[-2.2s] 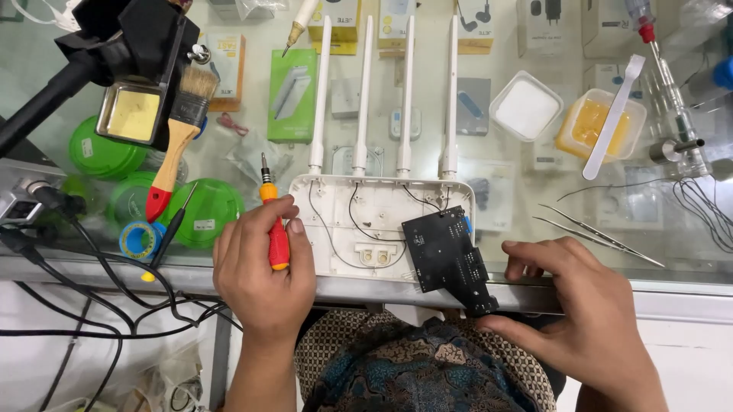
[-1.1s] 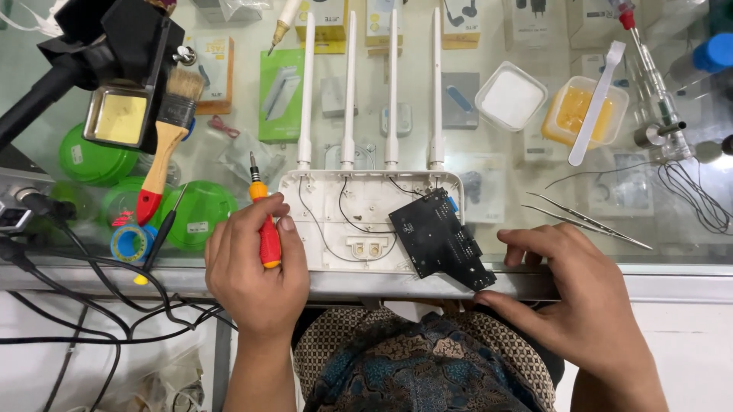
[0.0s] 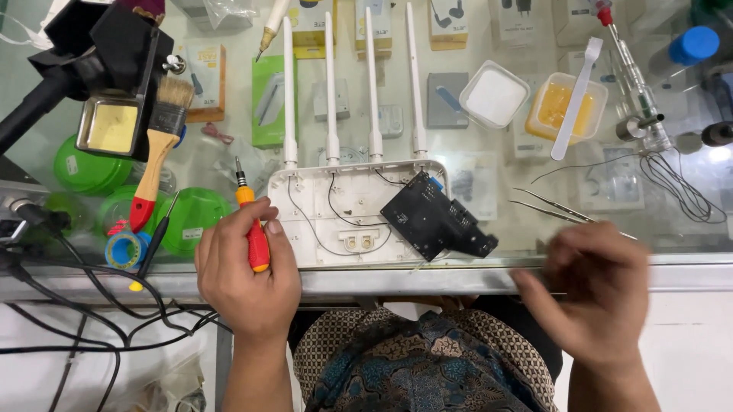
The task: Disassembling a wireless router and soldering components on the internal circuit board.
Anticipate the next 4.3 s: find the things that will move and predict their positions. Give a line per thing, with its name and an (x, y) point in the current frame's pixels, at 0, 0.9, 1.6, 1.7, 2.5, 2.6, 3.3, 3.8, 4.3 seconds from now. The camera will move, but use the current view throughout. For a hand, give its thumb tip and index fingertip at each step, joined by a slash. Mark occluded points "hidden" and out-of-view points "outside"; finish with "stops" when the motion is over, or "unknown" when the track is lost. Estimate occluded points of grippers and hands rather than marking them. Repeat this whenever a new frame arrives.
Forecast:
black circuit board: (434, 220) (432, 215) (430, 203) (430, 203) (433, 215) (432, 217) (431, 210) stops
right hand: (523, 277)/(574, 243) (481, 251)/(495, 226) (466, 229)/(492, 208) (457, 228)/(487, 198) (468, 248)/(482, 220) (471, 255)/(482, 222) (489, 250)/(498, 209) (513, 242)/(515, 220) (529, 237)/(518, 226)

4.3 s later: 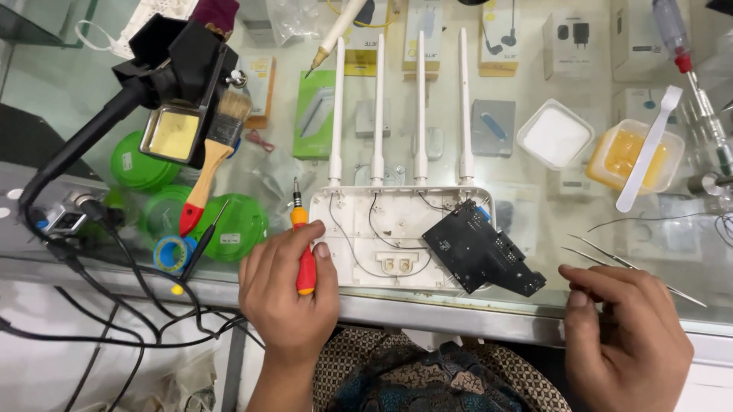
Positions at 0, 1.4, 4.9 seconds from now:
left hand: (316, 244)/(319, 229) (309, 256)/(304, 228) (394, 250)/(385, 245)

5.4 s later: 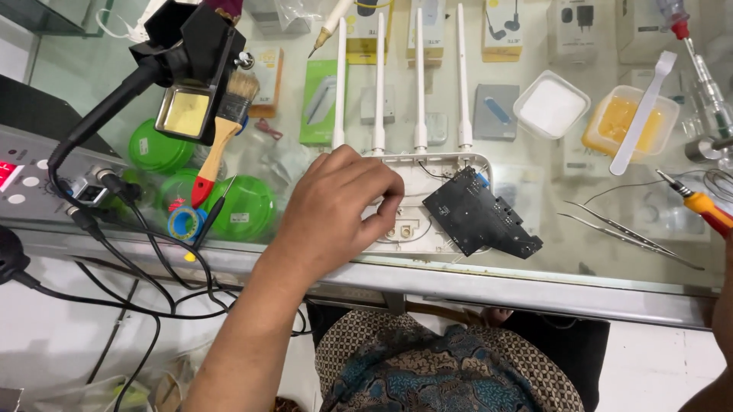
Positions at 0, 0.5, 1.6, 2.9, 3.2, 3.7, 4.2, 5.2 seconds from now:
black circuit board: (475, 214) (475, 214) (475, 214) (471, 228) (471, 227) (470, 226) (470, 226) (463, 224)
thin black antenna wire: hidden hidden (399, 232) (406, 206) (407, 202) (438, 180) (419, 172) (380, 156)
left hand: (395, 200)/(392, 200) (415, 204)/(416, 194) (401, 232)/(398, 229) (400, 198)/(395, 203) (404, 200)/(397, 201) (435, 178)/(430, 176) (431, 184)/(424, 188) (385, 149)/(386, 153)

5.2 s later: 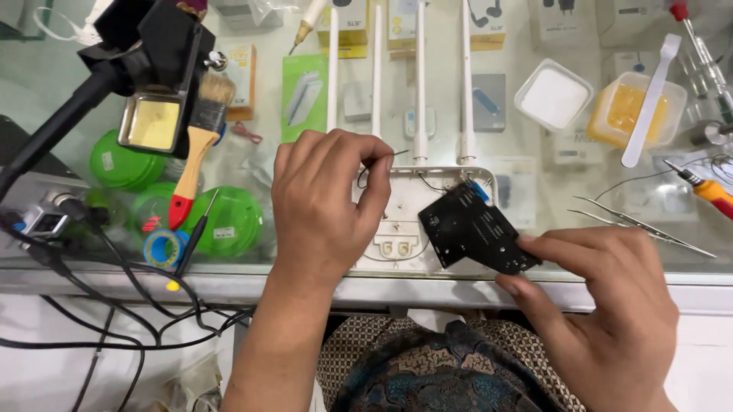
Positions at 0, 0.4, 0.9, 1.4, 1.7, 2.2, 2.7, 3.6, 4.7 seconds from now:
black circuit board: (472, 231) (457, 200) (440, 175) stops
thin black antenna wire: (376, 162) (356, 159) (362, 185) stops
left hand: (381, 155)/(383, 159) (364, 154)/(366, 152) (371, 178)/(368, 184) (374, 174)/(370, 181) (377, 170)/(373, 180) (379, 169)/(378, 179) (382, 167)/(379, 183) (377, 170)/(376, 181) (380, 171)/(382, 180)
right hand: (504, 275)/(532, 240) (491, 178)/(511, 186) (423, 114)/(462, 131) (436, 98)/(469, 121) (436, 98)/(469, 118) (429, 100)/(468, 117) (425, 101)/(460, 116) (428, 103)/(458, 117) (425, 102)/(454, 117)

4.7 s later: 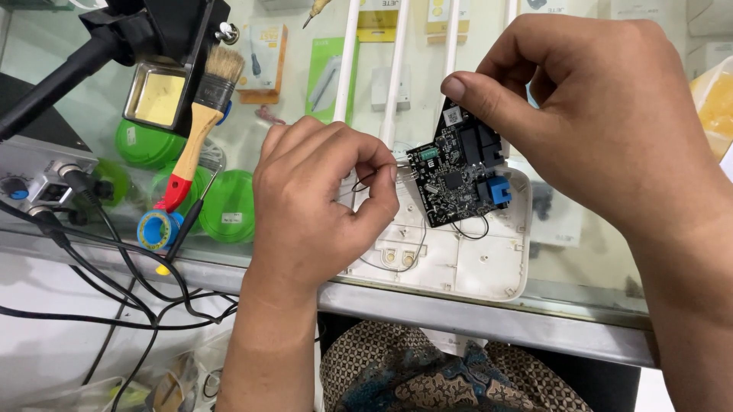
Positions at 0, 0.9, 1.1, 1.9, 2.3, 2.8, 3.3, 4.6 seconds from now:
thin black antenna wire: (365, 179) (381, 197) (385, 206) stops
left hand: (384, 166)/(385, 176) (399, 188)/(399, 198) (402, 190)/(398, 208) stops

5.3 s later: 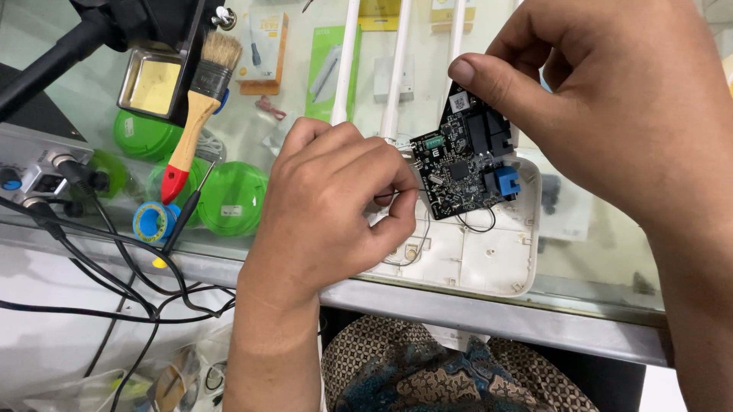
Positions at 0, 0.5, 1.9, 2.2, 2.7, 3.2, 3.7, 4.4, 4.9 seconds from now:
thin black antenna wire: (386, 196) (387, 196) (390, 203) (386, 213) (378, 233) (378, 233) (388, 242) (373, 230) (372, 233)
left hand: (400, 184)/(396, 199) (400, 184)/(396, 199) (413, 192)/(408, 199) (388, 186)/(378, 181) (345, 177)/(356, 181) (370, 202)/(383, 199) (386, 259)/(408, 248) (395, 230)/(395, 233) (393, 225)/(394, 231)

